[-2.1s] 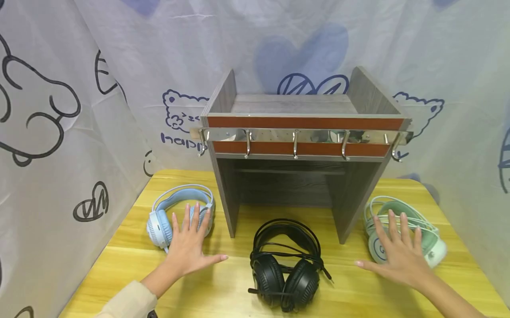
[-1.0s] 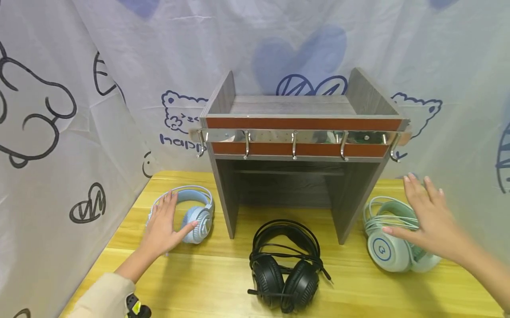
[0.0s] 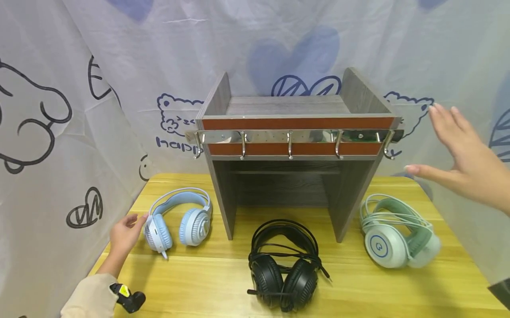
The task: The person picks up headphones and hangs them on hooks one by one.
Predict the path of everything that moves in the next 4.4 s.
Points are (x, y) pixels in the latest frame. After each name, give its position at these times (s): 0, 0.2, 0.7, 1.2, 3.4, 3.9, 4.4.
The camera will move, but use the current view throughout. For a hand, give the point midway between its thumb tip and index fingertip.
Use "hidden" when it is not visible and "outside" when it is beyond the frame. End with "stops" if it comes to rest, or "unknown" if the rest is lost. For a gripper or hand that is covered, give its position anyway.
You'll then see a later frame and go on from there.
right hand: (407, 138) (399, 129) (380, 120) (377, 118) stops

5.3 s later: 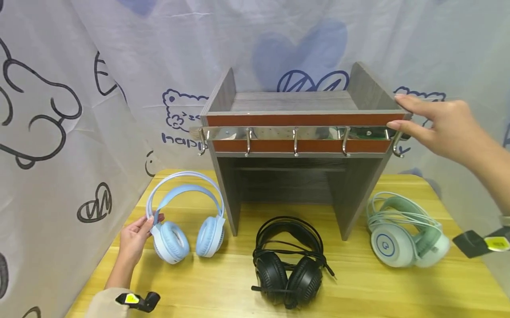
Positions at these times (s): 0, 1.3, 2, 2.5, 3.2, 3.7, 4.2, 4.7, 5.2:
light blue headphones: (186, 219) (177, 214) (183, 213) (190, 211) (200, 204) (203, 200) (206, 198) (210, 194) (212, 191)
left hand: (159, 211) (146, 208) (150, 205) (154, 203) (164, 198) (168, 195) (172, 194) (174, 193) (166, 189)

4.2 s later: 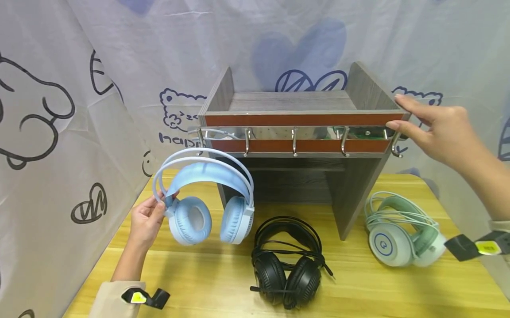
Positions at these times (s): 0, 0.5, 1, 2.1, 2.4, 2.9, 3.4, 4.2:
left hand: (170, 194) (172, 193) (164, 190) (181, 225) (192, 235) (212, 247) (236, 254) (253, 248)

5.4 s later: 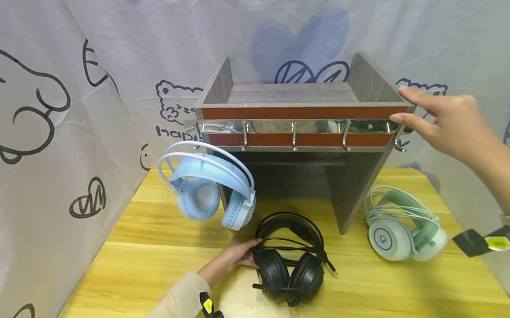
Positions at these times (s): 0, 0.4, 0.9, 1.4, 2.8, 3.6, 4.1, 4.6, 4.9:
black headphones: (289, 259) (290, 259) (293, 257) (295, 252) (304, 251) (309, 242) (308, 235) (306, 229) (306, 223)
left hand: (259, 241) (258, 240) (260, 241) (260, 239) (267, 231) (268, 223) (265, 217) (260, 209) (257, 204)

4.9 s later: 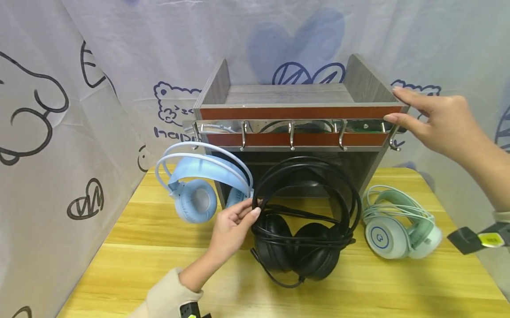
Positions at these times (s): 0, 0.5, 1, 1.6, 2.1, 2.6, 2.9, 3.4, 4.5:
black headphones: (304, 222) (304, 216) (300, 211) (295, 206) (294, 201) (293, 196) (295, 189) stops
left hand: (256, 204) (256, 198) (253, 193) (251, 191) (250, 190) (252, 192) (252, 189) (234, 174) (205, 108)

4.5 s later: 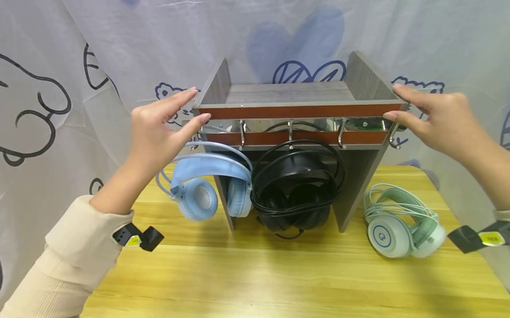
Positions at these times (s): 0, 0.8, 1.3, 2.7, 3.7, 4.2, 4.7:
right hand: (381, 105) (381, 105) (382, 105) (403, 144) (404, 169) (405, 177) unknown

